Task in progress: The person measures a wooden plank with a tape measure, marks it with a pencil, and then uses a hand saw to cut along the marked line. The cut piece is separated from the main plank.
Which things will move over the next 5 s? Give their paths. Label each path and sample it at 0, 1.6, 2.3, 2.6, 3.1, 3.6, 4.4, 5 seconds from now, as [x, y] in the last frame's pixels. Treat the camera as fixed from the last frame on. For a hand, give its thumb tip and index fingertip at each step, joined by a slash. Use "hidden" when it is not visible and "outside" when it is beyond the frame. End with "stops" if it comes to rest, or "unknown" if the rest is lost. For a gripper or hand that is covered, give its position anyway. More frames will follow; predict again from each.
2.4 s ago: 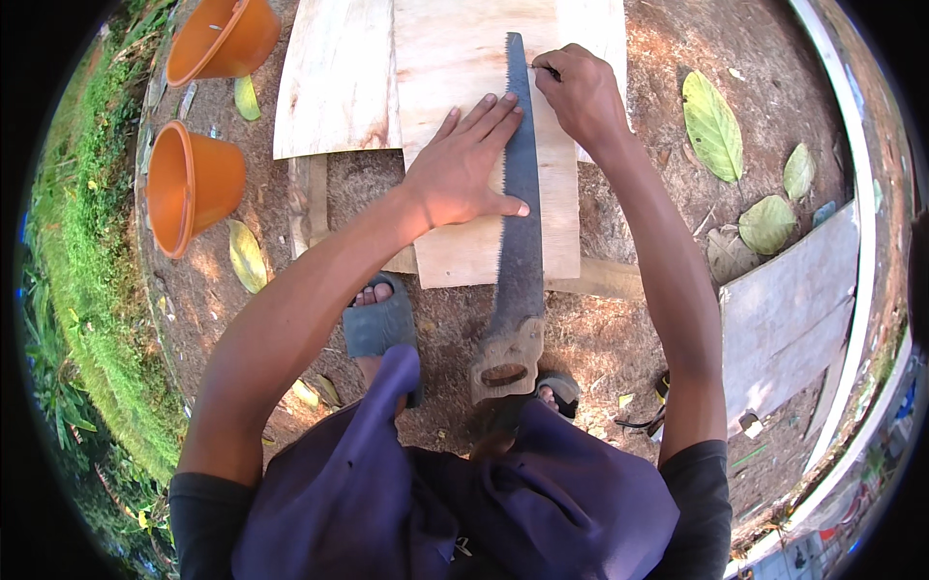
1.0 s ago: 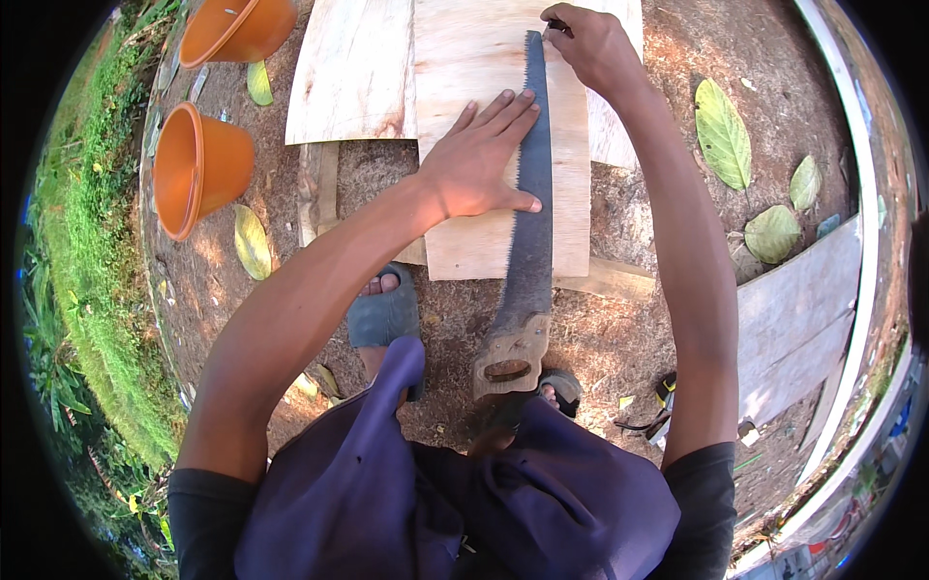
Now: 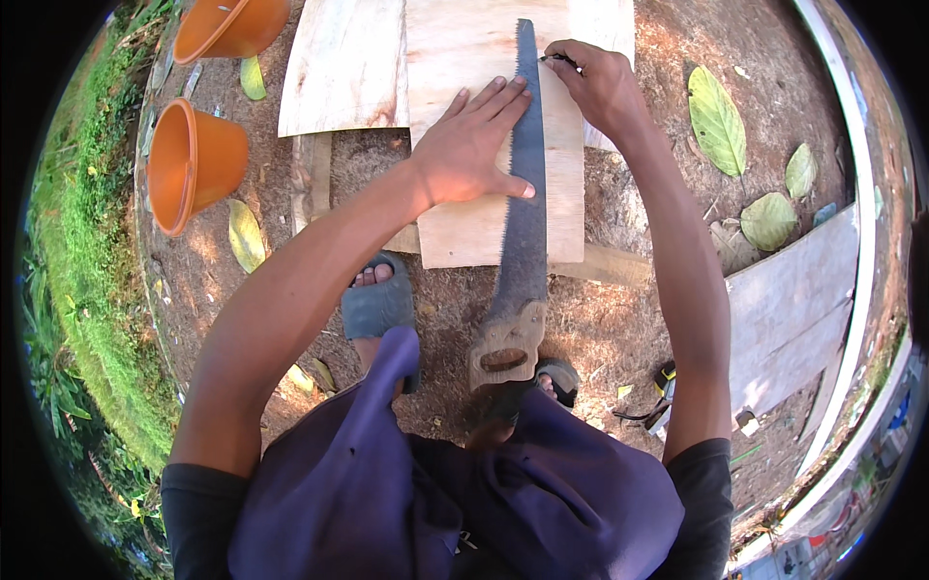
small dark marking pencil: [563, 61] [566, 170] [568, 216] [567, 267] [558, 291] [557, 286] [558, 291] [573, 254]
right hand: [552, 61]/[551, 50] [559, 169]/[559, 159] [561, 217]/[562, 207] [561, 266]/[561, 253] [548, 289]/[553, 278] [546, 279]/[556, 276] [548, 279]/[557, 276] [559, 256]/[567, 244]

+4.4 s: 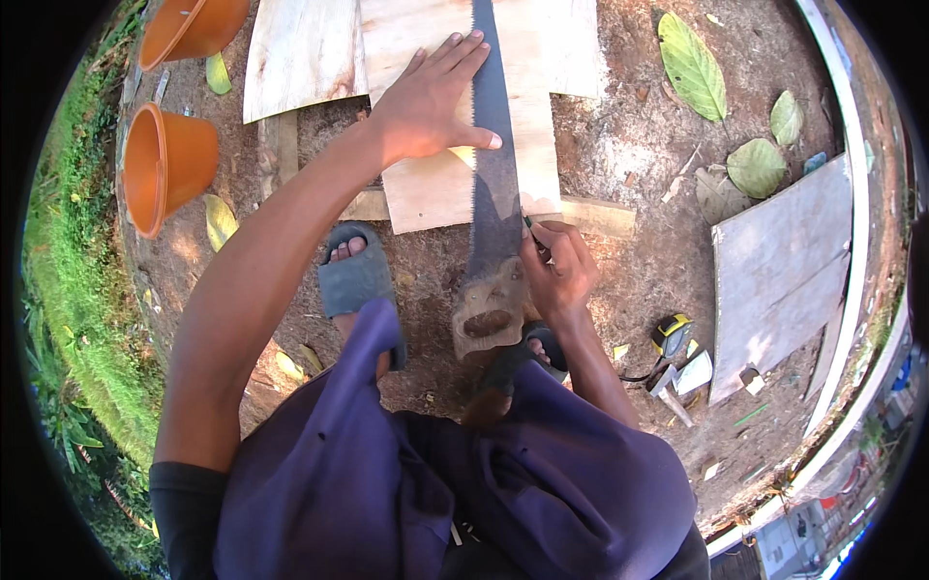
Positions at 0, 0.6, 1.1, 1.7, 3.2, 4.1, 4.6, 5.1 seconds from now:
small dark marking pencil: [539, 241] [550, 200] [545, 220] [544, 208] [539, 116] outside outside [529, 61]
right hand: [527, 229]/[536, 224] [537, 204]/[544, 190] [531, 212]/[536, 197] [535, 208]/[542, 196] [526, 118]/[536, 111] [506, 0]/outside outside [521, 65]/[527, 57]

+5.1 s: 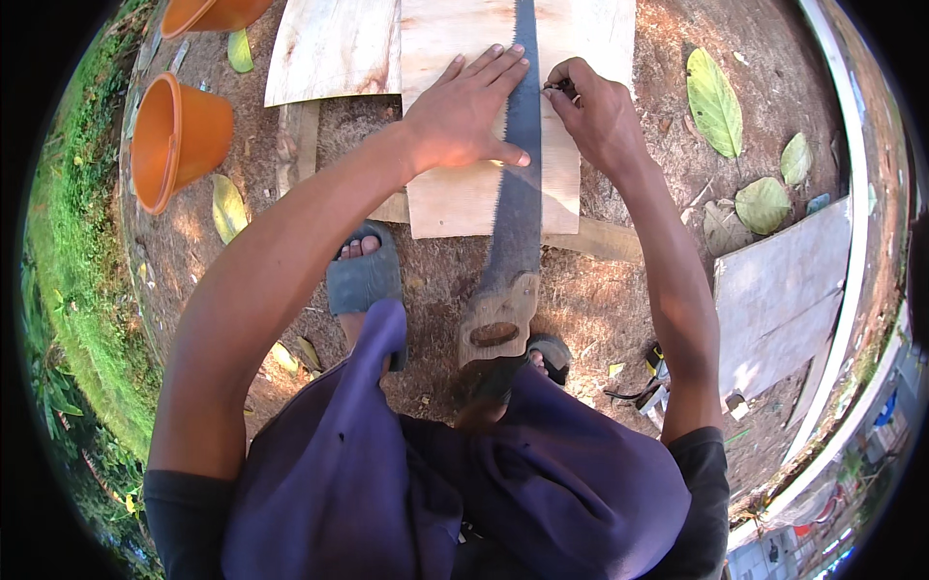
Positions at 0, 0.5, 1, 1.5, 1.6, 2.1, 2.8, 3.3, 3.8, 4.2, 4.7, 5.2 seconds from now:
hand saw with wooden handle: [521, 180] [521, 181] [512, 188] [671, 210] [699, 223] [609, 127] [458, 122] [503, 48] [499, 58] [499, 45] [508, 54] [504, 52]
small dark marking pencil: [562, 87] [563, 255] hidden hidden hidden hidden hidden hidden hidden hidden hidden [530, 225]
narrow rectangular plywood plank: [491, 83] [491, 83] [488, 70] [499, 86] [499, 125] [476, 152] stops
left hand: [519, 153]/[523, 58] [519, 152]/[523, 55] [497, 127]/[446, 54] [434, 135]/[413, 123] [442, 177]/[422, 166] [407, 151]/[437, 219] [484, 68]/[497, 75] [508, 41]/[501, 41] [492, 54]/[472, 56] [486, 8]/[482, 18] [517, 16]/outside [505, 29]/outside
right hand: [554, 90]/[560, 82] [556, 253]/[565, 244] [542, 295]/[547, 298] [656, 304]/[644, 306] [684, 315]/[667, 317] [698, 307]/[693, 301] [729, 199]/[724, 194] [514, 227]/[536, 199] [480, 246]/[509, 212] [477, 244]/[510, 211] [496, 242]/[518, 210] [501, 243]/[519, 220]

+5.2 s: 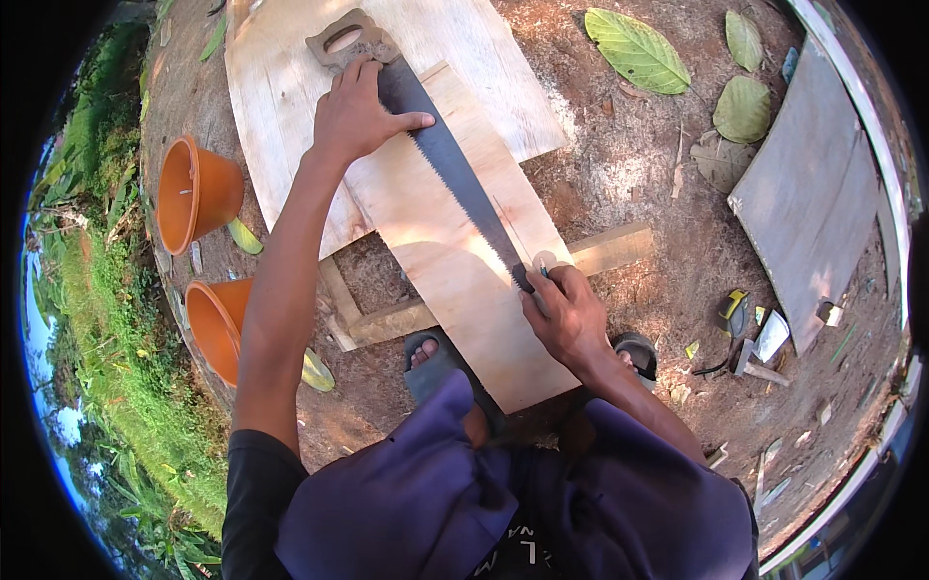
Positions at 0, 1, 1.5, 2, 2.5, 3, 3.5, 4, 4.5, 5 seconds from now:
left hand: [427, 117]/[375, 64] [404, 104]/[388, 38] [403, 99]/[383, 39] [406, 99]/[386, 36] [406, 99]/[386, 35] [404, 96]/[386, 36] [408, 98]/[382, 35] [455, 157]/[419, 108] [464, 173]/[426, 105] [462, 171]/[419, 104]

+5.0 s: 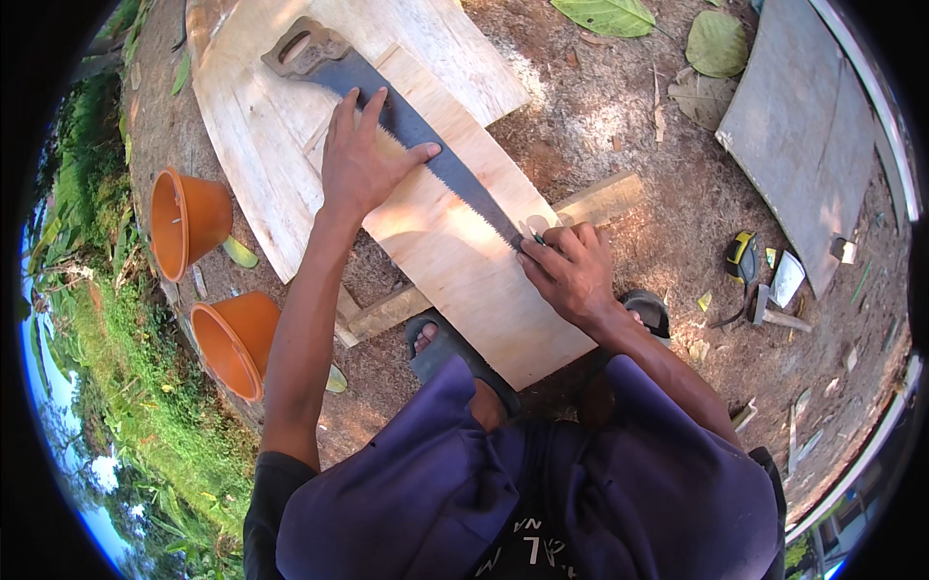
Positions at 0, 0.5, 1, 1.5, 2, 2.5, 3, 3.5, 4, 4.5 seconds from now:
hand saw with wooden handle: [406, 125] [407, 124] [407, 124] [404, 123] [418, 124] [430, 132] [431, 131] [432, 131] [433, 131] hidden
small dark marking pencil: [539, 238] [539, 237] [540, 234] [540, 233] [526, 201] [504, 167] [498, 169] [498, 172] [490, 157] [485, 140]
left hand: [434, 149]/[380, 91] [438, 154]/[380, 90] [438, 157]/[382, 90] [435, 156]/[370, 89] [445, 167]/[372, 93] [451, 167]/[379, 91] unknown
right hand: [527, 262]/[527, 247] [526, 261]/[528, 247] [527, 259]/[528, 242] [527, 260]/[527, 241] [525, 208]/[523, 190] [498, 164]/[498, 165] [485, 169]/[490, 165] [489, 172]/[488, 167] [484, 158]/[484, 158] [469, 150]/[477, 142]

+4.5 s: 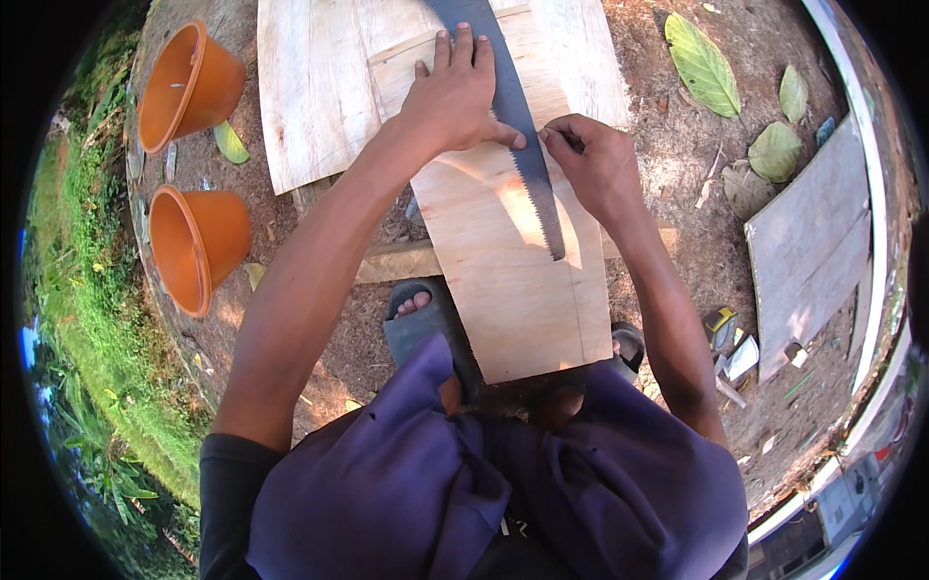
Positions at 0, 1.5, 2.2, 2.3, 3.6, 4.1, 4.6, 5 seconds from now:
small dark marking pencil: [563, 136] [556, 138] [520, 20] [519, 18] [534, 57] [527, 47] [539, 87] [533, 67]
right hand: [545, 138]/[552, 134] [554, 141]/[548, 130] [514, 20]/[514, 18] [513, 18]/[513, 16] [529, 56]/[527, 56] [525, 47]/[524, 46] [543, 88]/[539, 87] [536, 68]/[530, 67]

